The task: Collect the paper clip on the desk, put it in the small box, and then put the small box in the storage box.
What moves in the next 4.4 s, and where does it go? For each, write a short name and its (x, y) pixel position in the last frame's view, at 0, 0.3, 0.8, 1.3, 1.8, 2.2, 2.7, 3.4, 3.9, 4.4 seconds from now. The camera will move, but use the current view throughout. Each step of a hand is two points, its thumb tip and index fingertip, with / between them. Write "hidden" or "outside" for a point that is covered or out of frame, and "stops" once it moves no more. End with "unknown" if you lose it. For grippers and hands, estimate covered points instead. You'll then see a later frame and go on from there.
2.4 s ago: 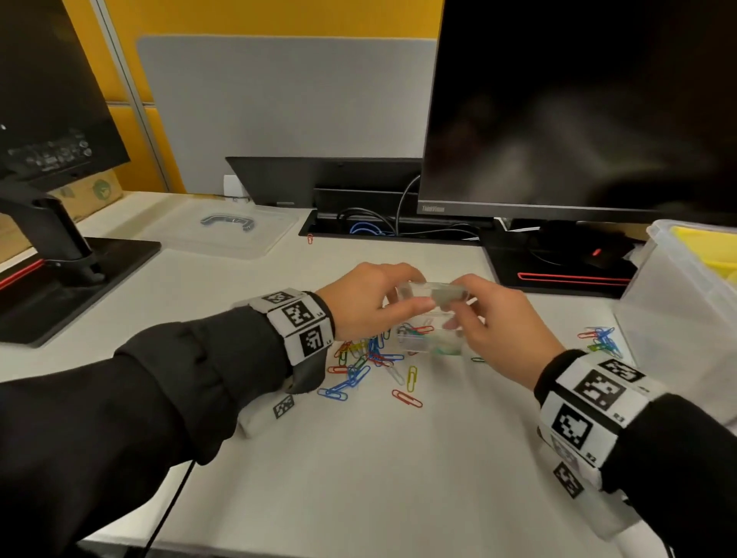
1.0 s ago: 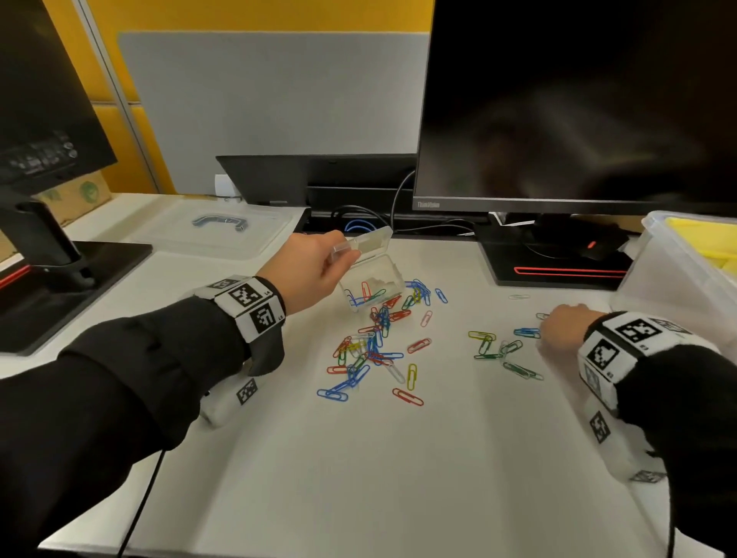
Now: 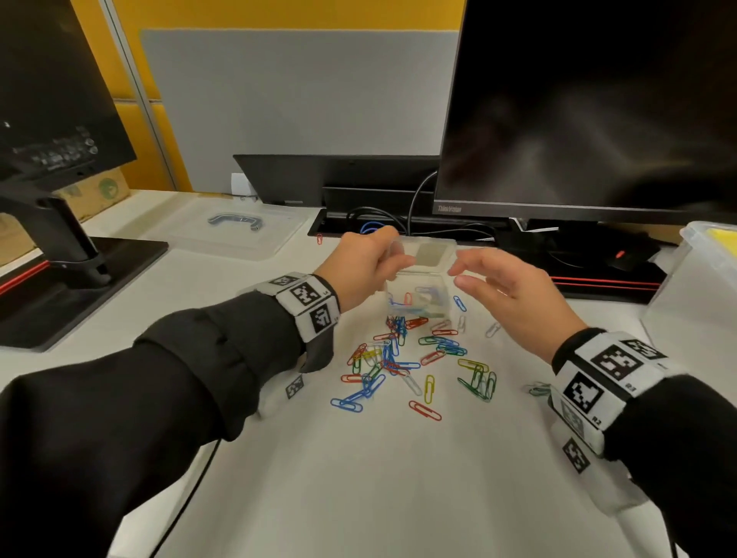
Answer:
small clear plastic box: (419, 280) (465, 286) (507, 265) (512, 266) (534, 261) (543, 262) (546, 262) (531, 268) (525, 269) (515, 282)
pile of colored paper clips: (397, 357) (397, 357) (397, 357) (397, 357) (415, 350) (425, 368) (424, 394) (421, 358) (419, 339) (425, 355)
left hand: (412, 252)/(399, 253) (450, 258)/(434, 261) (319, 251)/(316, 240) (360, 284)/(389, 272) (470, 304)/(466, 289) (494, 340)/(505, 312) (528, 384)/(556, 368) (386, 450)/(397, 437) (437, 433)/(447, 431) (428, 378)/(446, 323)
right hand: (458, 273)/(447, 271) (476, 274)/(462, 267) (522, 276)/(523, 251) (525, 280)/(529, 252) (541, 280)/(555, 249) (549, 278)/(564, 250) (552, 282)/(566, 250) (544, 286)/(552, 252) (536, 292)/(547, 253) (530, 301)/(531, 264)

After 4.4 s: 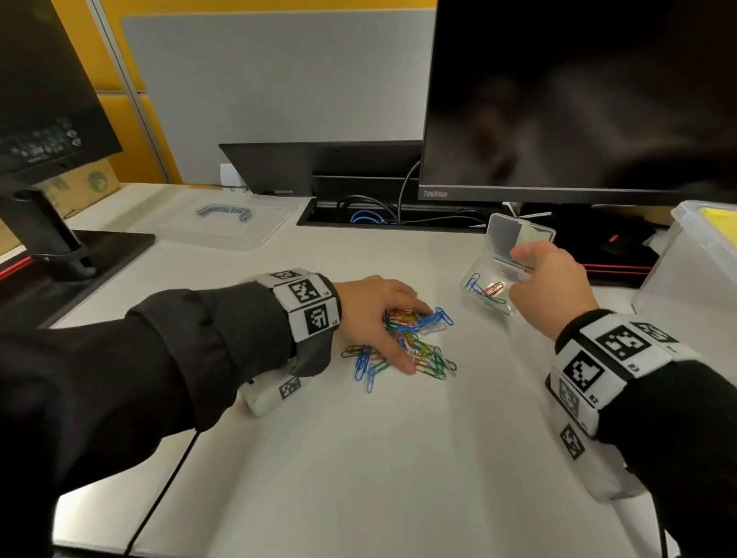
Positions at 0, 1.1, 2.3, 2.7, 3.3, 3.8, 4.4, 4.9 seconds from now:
small clear plastic box: (501, 267) (469, 297) (467, 285) (486, 273) (488, 269) (486, 268) (476, 275) (462, 294)
pile of colored paper clips: (409, 343) (417, 351) (417, 351) (417, 365) (401, 352) (411, 362) (381, 347) (363, 347)
left hand: (411, 366)/(431, 311) (468, 271)/(478, 267) (459, 273)/(468, 273) (443, 337)/(460, 346) (439, 337)/(448, 311) (443, 392)/(473, 381) (373, 392)/(414, 335) (378, 339)/(390, 333)
right hand: (516, 286)/(518, 249) (478, 292)/(465, 272) (475, 288)/(467, 265) (508, 276)/(498, 253) (512, 274)/(504, 251) (511, 275)/(501, 252) (499, 282)/(487, 259) (478, 297)/(465, 276)

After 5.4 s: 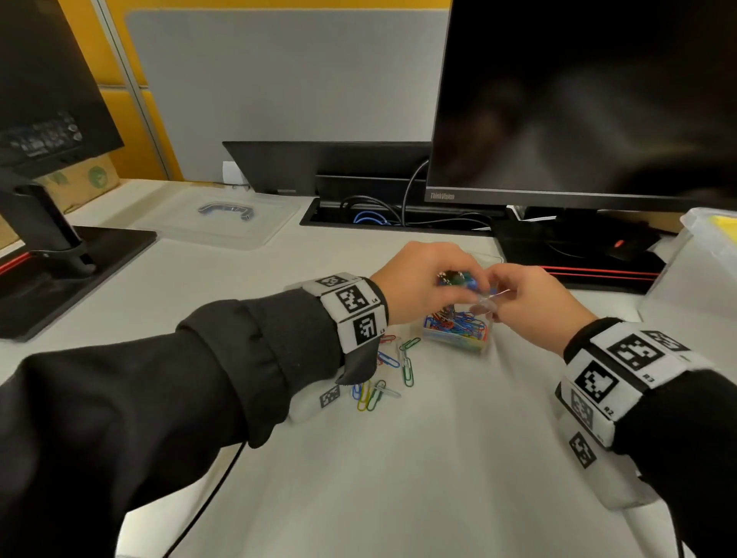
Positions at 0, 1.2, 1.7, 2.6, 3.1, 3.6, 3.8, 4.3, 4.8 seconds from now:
small clear plastic box: (461, 316) (465, 309) (471, 302) (482, 278) (480, 278) (480, 280) (478, 280) (479, 276) (472, 290)
pile of colored paper clips: (383, 374) (383, 374) (383, 374) (371, 374) (384, 396) (384, 396) (384, 396) (392, 392) (389, 380)
left hand: (476, 295)/(486, 285) (472, 303)/(485, 299) (457, 279)/(477, 284) (361, 387)/(381, 317) (363, 351)/(363, 328) (387, 361)/(387, 344) (420, 369)/(429, 326) (406, 410)/(426, 344) (394, 385)/(409, 372)
right hand: (473, 305)/(465, 290) (482, 306)/(464, 282) (493, 299)/(468, 276) (507, 280)/(498, 256) (506, 282)/(497, 258) (507, 284)/(494, 259) (504, 283)/(492, 259) (503, 279)/(493, 254) (492, 293)/(482, 267)

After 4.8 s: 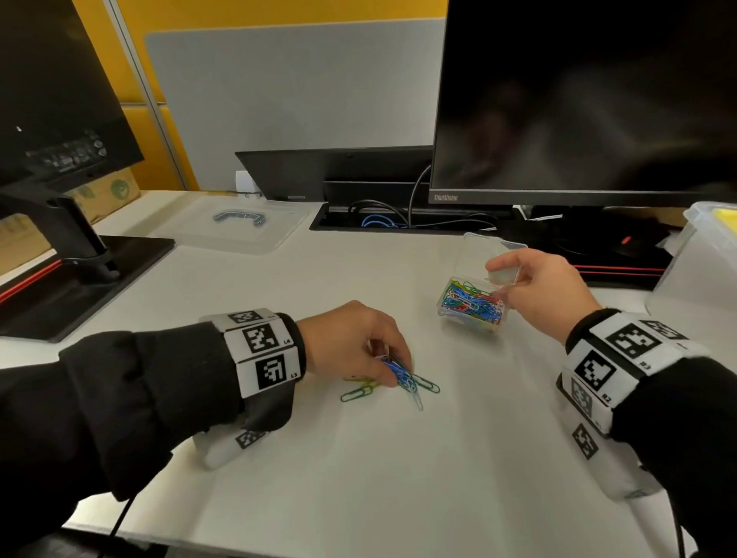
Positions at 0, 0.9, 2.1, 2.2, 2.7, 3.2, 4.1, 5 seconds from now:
small clear plastic box: (477, 288) (462, 308) (456, 306) (459, 301) (469, 289) (466, 289) (463, 299) (460, 299)
pile of colored paper clips: (394, 374) (390, 375) (390, 375) (390, 375) (395, 382) (396, 386) (387, 389) (387, 389)
left hand: (400, 380)/(415, 367) (446, 278)/(463, 270) (449, 288)/(464, 284) (441, 277)/(454, 273) (404, 369)/(421, 356) (391, 376)/(404, 372) (451, 271)/(472, 264) (442, 282)/(446, 285)
right hand: (496, 290)/(486, 265) (476, 301)/(459, 280) (471, 296)/(457, 276) (476, 294)/(461, 275) (487, 289)/(474, 266) (486, 291)/(473, 269) (480, 293)/(465, 274) (476, 293)/(463, 275)

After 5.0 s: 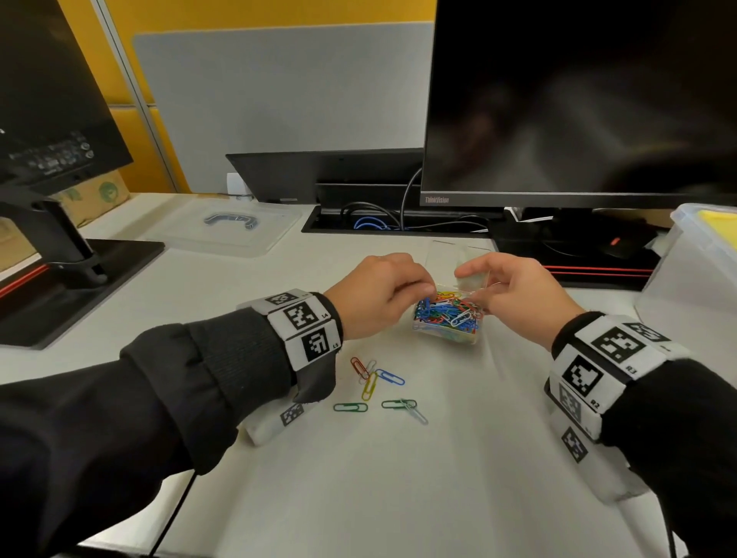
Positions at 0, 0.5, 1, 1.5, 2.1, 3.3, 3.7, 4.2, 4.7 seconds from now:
pile of colored paper clips: (378, 389) (378, 389) (360, 375) (368, 379) (424, 298) hidden hidden hidden hidden
blue paper clip: (390, 377) (390, 377) (390, 377) (374, 386) (374, 380) stops
left hand: (433, 284)/(437, 287) (429, 352)/(417, 351) (369, 405)/(393, 359) (361, 383)/(370, 376) (408, 294)/(415, 287) (465, 308)/(479, 299) (454, 297)/(452, 290) (345, 384)/(369, 357) (360, 387)/(361, 379)

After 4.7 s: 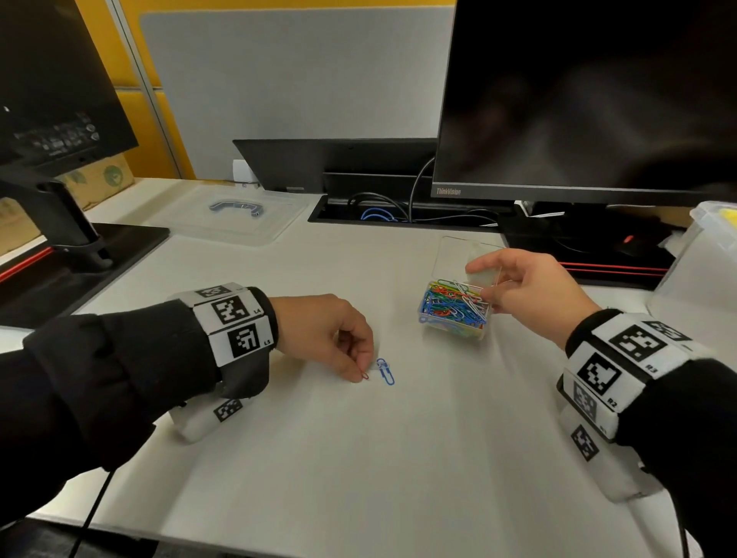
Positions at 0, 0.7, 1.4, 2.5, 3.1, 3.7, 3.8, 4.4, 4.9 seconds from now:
small clear plastic box: (457, 293) (458, 294) (459, 294) (458, 296) (452, 320) (453, 316) (452, 310) (453, 292) (453, 272)
blue paper clip: (385, 372) (397, 383) (414, 417) (416, 412) hidden hidden hidden hidden hidden
left hand: (367, 378)/(368, 371) (396, 379)/(405, 371) (409, 418)/(418, 406) (412, 408)/(412, 404) (455, 297)/(455, 286) (418, 265)/(412, 260) (433, 268)/(424, 271) (442, 336)/(451, 240) (456, 300)/(443, 256)
right hand: (477, 292)/(461, 273) (474, 289)/(463, 273) (476, 290)/(463, 272) (473, 292)/(462, 275) (469, 311)/(448, 290) (477, 309)/(450, 285) (474, 304)/(453, 276) (487, 288)/(480, 295) (492, 278)/(491, 278)

